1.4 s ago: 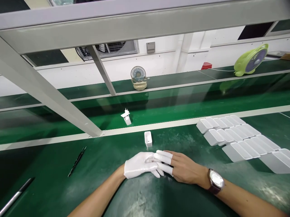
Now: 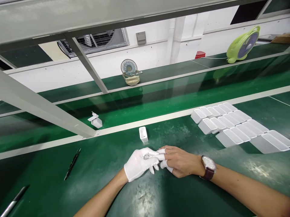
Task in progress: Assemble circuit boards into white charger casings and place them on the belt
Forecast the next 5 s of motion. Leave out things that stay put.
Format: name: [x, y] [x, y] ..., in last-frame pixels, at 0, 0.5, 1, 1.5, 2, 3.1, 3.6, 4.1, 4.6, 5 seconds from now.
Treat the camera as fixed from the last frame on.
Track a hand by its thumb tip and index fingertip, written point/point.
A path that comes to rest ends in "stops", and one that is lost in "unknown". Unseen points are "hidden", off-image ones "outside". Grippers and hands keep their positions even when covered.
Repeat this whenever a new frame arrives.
left hand: [159, 157]/[159, 157] [157, 154]/[160, 150] [158, 156]/[159, 152] [157, 156]/[159, 152] [158, 156]/[159, 152] [159, 164]/[155, 172] [148, 190]/[149, 196] [144, 192]/[155, 196] [146, 191]/[156, 194] [150, 190]/[155, 194]
right hand: [169, 164]/[167, 171] [166, 159]/[160, 161] [165, 154]/[157, 146] [165, 136]/[159, 134] [166, 137]/[160, 132] [165, 137]/[160, 134] [165, 140]/[160, 136] [166, 141]/[161, 132] [163, 163]/[153, 159] [156, 137]/[154, 126]

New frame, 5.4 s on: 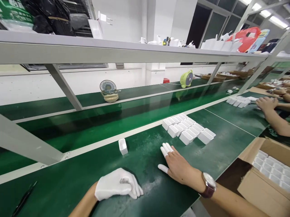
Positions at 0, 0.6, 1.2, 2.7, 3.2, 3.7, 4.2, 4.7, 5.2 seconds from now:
left hand: [133, 189]/[137, 196] [134, 189]/[138, 198] [133, 191]/[141, 186] [129, 160]/[142, 158] [139, 185]/[143, 160] [141, 190]/[145, 161] [138, 169]/[141, 164] [138, 173]/[132, 185] [135, 192]/[146, 185]
right hand: [160, 166]/[161, 149] [136, 139]/[140, 130] [143, 144]/[139, 134] [143, 151]/[137, 148] [140, 156]/[136, 153] [140, 157]/[136, 154] [141, 156]/[136, 154] [141, 158]/[135, 155] [142, 160]/[135, 159]

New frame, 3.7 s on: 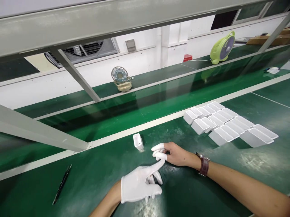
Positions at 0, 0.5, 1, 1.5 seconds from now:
left hand: [158, 192]/[162, 159] [154, 172]/[157, 164] [154, 178]/[148, 188] [151, 202]/[164, 188]
right hand: [156, 155]/[152, 150] [157, 154]/[152, 150] [157, 157]/[151, 152] [158, 158]/[151, 157]

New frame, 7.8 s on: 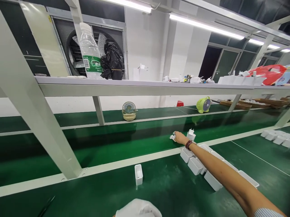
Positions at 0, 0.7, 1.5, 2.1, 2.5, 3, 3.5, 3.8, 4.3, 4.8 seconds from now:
white charger casing: [139, 174] [139, 174] [142, 175] [145, 178] [152, 183] [148, 185] [151, 192] [153, 195] [153, 198] [151, 198]
circuit board with wired white plug cap: [173, 137] [163, 189] [163, 189] [165, 184] [165, 183] [167, 183] [169, 177] [167, 182] [164, 190] [163, 191]
left hand: [156, 210]/[159, 214] outside [141, 186]/[133, 161] [147, 187]/[133, 164] [156, 194]/[149, 168] [157, 193]/[151, 176] [159, 206]/[152, 176] [158, 205]/[155, 177] [160, 203]/[156, 182] [157, 205]/[156, 183]
right hand: [171, 138]/[172, 135] [176, 187]/[168, 178] [170, 193]/[164, 188] [171, 194]/[169, 189] [171, 192]/[166, 182] [171, 189]/[165, 170] [171, 188]/[168, 167] [173, 191]/[168, 171] [170, 199]/[163, 178] [170, 201]/[163, 177]

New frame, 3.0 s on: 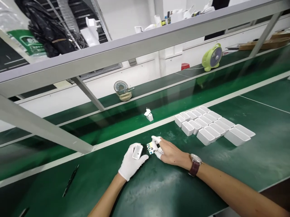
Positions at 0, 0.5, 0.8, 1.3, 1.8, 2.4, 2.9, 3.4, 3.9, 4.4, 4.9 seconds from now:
white charger casing: [137, 152] [140, 156] [141, 158] [138, 160] [137, 161] [137, 159] [139, 160] [140, 160] stops
circuit board with wired white plug cap: [153, 148] [151, 144] [150, 148] [148, 154] [148, 155] [147, 151] [144, 157] stops
left hand: [145, 155]/[141, 145] [148, 164]/[141, 145] [147, 163]/[142, 146] [146, 162]/[141, 149] [144, 163]/[141, 150] [147, 163]/[140, 150] [147, 160]/[142, 149] stops
right hand: [158, 151]/[152, 139] [153, 152]/[154, 136] [156, 153]/[153, 139] [155, 158]/[148, 145] [156, 160]/[149, 145] [157, 157]/[151, 144] [155, 162]/[147, 148] [156, 161]/[146, 149] [156, 162]/[144, 149] stops

